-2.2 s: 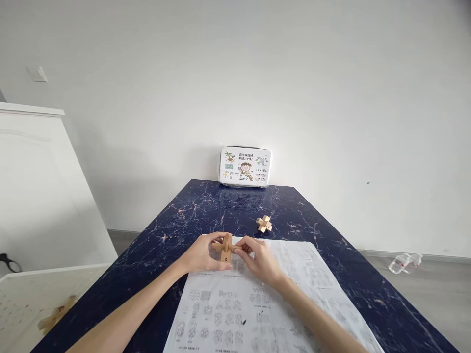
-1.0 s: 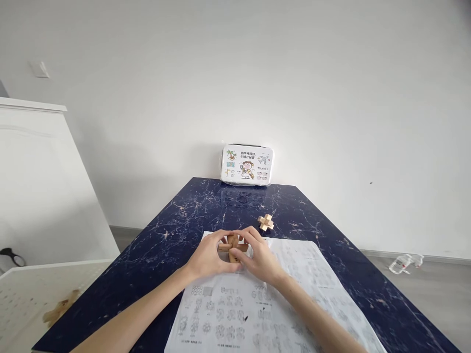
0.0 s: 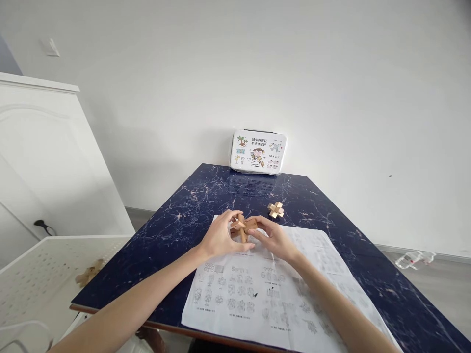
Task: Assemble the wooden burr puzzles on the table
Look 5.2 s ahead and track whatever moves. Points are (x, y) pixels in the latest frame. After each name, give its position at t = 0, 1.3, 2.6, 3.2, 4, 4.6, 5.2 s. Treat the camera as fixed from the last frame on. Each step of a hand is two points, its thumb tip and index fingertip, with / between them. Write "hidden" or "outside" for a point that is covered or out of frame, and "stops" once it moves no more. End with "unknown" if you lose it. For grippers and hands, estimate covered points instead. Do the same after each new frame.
brown slotted wooden puzzle piece: (243, 228) (243, 227) (246, 222) (256, 214) (247, 221) (251, 230) (252, 230)
brown notched wooden puzzle piece: (235, 226) (231, 229) (234, 224) (225, 229) hidden hidden hidden
brown notched wooden puzzle piece: (251, 225) (251, 228) (252, 223) (247, 211) (237, 219) (242, 226) (243, 225)
left hand: (253, 248)/(245, 216) (250, 249)/(248, 214) (246, 225)/(246, 225) (230, 208)/(231, 216) (228, 207)/(230, 216) (247, 223)/(246, 226) (246, 221)/(245, 223)
right hand: (249, 231)/(246, 225) (254, 226)/(249, 225) (255, 222)/(254, 222) (265, 214)/(265, 217) (256, 220)/(255, 221) (248, 227)/(245, 226) (251, 225)/(247, 228)

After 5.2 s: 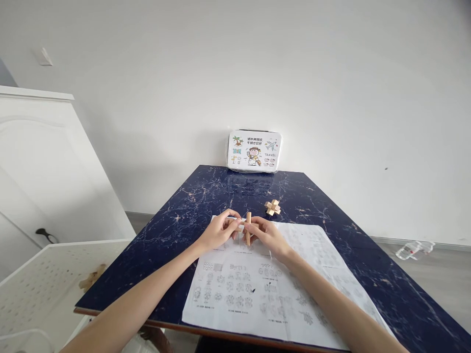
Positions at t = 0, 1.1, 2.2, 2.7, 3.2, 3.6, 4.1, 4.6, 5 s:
brown slotted wooden puzzle piece: (248, 228) (255, 227) (261, 220) (254, 225) (251, 229) (247, 235) (231, 232) (229, 226) (226, 223)
brown notched wooden puzzle piece: (239, 225) (242, 221) (236, 207) (220, 209) (216, 214) hidden hidden hidden hidden
left hand: (242, 220)/(242, 222) (242, 220)/(245, 226) (229, 206)/(230, 215) (216, 207)/(214, 214) (216, 216)/(211, 220) (220, 216)/(225, 209) (223, 215)/(230, 212) (235, 232)/(235, 217) (229, 229)/(230, 215)
right hand: (246, 224)/(244, 227) (257, 224)/(247, 222) (262, 215)/(257, 218) (254, 218)/(257, 231) (249, 224)/(253, 232) (245, 230)/(247, 226) (242, 243)/(237, 232) (245, 240)/(239, 233) (245, 238)/(241, 232)

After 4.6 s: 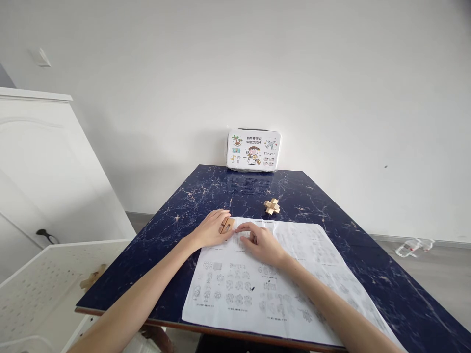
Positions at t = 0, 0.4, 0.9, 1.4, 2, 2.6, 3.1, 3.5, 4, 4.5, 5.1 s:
pale wooden burr puzzle: (272, 206) (272, 206) (272, 206) (272, 206) (272, 206) (272, 207) (250, 216) (240, 221) stops
left hand: (235, 231)/(234, 216) (228, 228)/(230, 214) (235, 229)/(243, 228) (234, 230)/(240, 233) (236, 231)/(241, 235) (235, 230)/(240, 235) (240, 224)/(237, 206) (246, 234)/(247, 216) (246, 232)/(243, 218) (247, 233)/(244, 218) (246, 233)/(243, 211)
right hand: (244, 239)/(239, 232) (244, 237)/(240, 231) (243, 234)/(241, 234) (263, 212)/(269, 205) (267, 209)/(279, 199) (268, 209)/(273, 204) (262, 210)/(261, 220) (252, 222)/(249, 220) (248, 224)/(247, 222) (247, 225)/(248, 228) (244, 226)/(244, 233)

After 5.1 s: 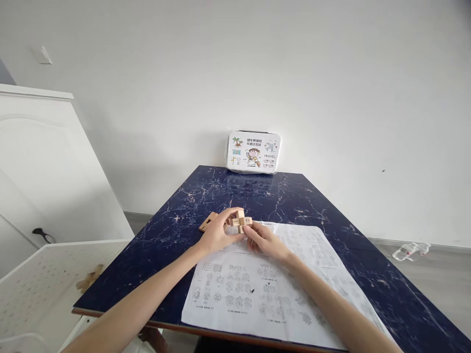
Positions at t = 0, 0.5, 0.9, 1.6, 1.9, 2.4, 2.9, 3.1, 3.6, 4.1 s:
left hand: (246, 234)/(244, 212) (246, 233)/(244, 209) (250, 244)/(249, 223) (249, 242)/(250, 219) (249, 240)/(247, 221) (247, 236)/(244, 224) (250, 241)/(247, 223) (250, 243)/(247, 223) (249, 244)/(245, 225) (243, 222)/(244, 224)
right hand: (245, 227)/(244, 234) (250, 222)/(249, 230) (249, 232)/(248, 239) (250, 226)/(251, 236) (250, 228)/(252, 239) (246, 231)/(245, 236) (248, 232)/(249, 237) (248, 232)/(249, 237) (248, 232)/(249, 238) (246, 228)/(247, 232)

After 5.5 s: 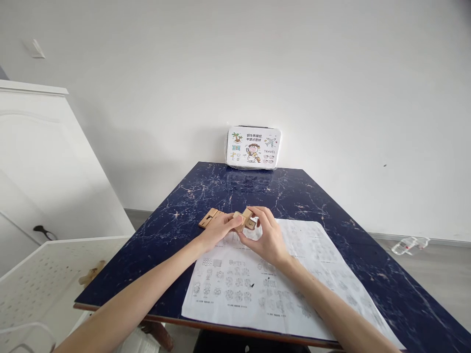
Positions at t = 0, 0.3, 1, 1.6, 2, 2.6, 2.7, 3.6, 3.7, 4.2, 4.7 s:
pale wooden burr puzzle: (246, 219) (244, 219) (240, 216) (243, 219) (229, 204) (237, 212) (240, 214) (240, 213) (239, 218) (244, 234) (233, 224)
pale notched wooden bar: hidden hidden hidden (244, 218) (247, 217) hidden hidden hidden hidden hidden (252, 228)
pale notched wooden bar: hidden hidden hidden hidden hidden hidden hidden (241, 211) (245, 209) (254, 213) (242, 223)
left hand: (244, 217)/(244, 229) (241, 213)/(251, 225) (236, 206)/(247, 222) (239, 211)/(252, 222) (232, 205)/(234, 204) (246, 222)/(244, 210) (247, 224)/(246, 212) (244, 220)/(247, 215) (243, 220)/(245, 211) (251, 249)/(252, 226) (244, 232)/(241, 220)
right hand: (242, 229)/(246, 209) (241, 230)/(246, 209) (248, 223)/(249, 222) (243, 227)/(247, 208) (243, 227)/(250, 210) (247, 223)/(248, 212) (247, 224)/(247, 218) (248, 219)/(247, 232) (252, 215)/(248, 228) (263, 211)/(258, 217) (249, 221)/(256, 218)

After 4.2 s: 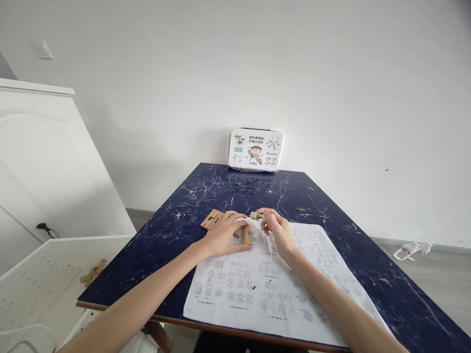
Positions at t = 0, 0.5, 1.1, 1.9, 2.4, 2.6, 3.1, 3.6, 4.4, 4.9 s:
pale wooden burr puzzle: (247, 235) (235, 225) (238, 228) (233, 222) (230, 218) stops
pale notched wooden bar: hidden (254, 229) (244, 230) (242, 224) stops
pale notched wooden bar: (256, 215) (244, 224) (241, 224) (238, 220) stops
left hand: (253, 251)/(254, 227) (246, 234)/(243, 222) (243, 241)/(249, 219) (244, 237)/(243, 236) (242, 238)/(237, 240) stops
right hand: (265, 213)/(260, 219) (251, 222)/(258, 220) (254, 225)/(251, 223) (250, 241)/(250, 242) (248, 242)/(243, 244) stops

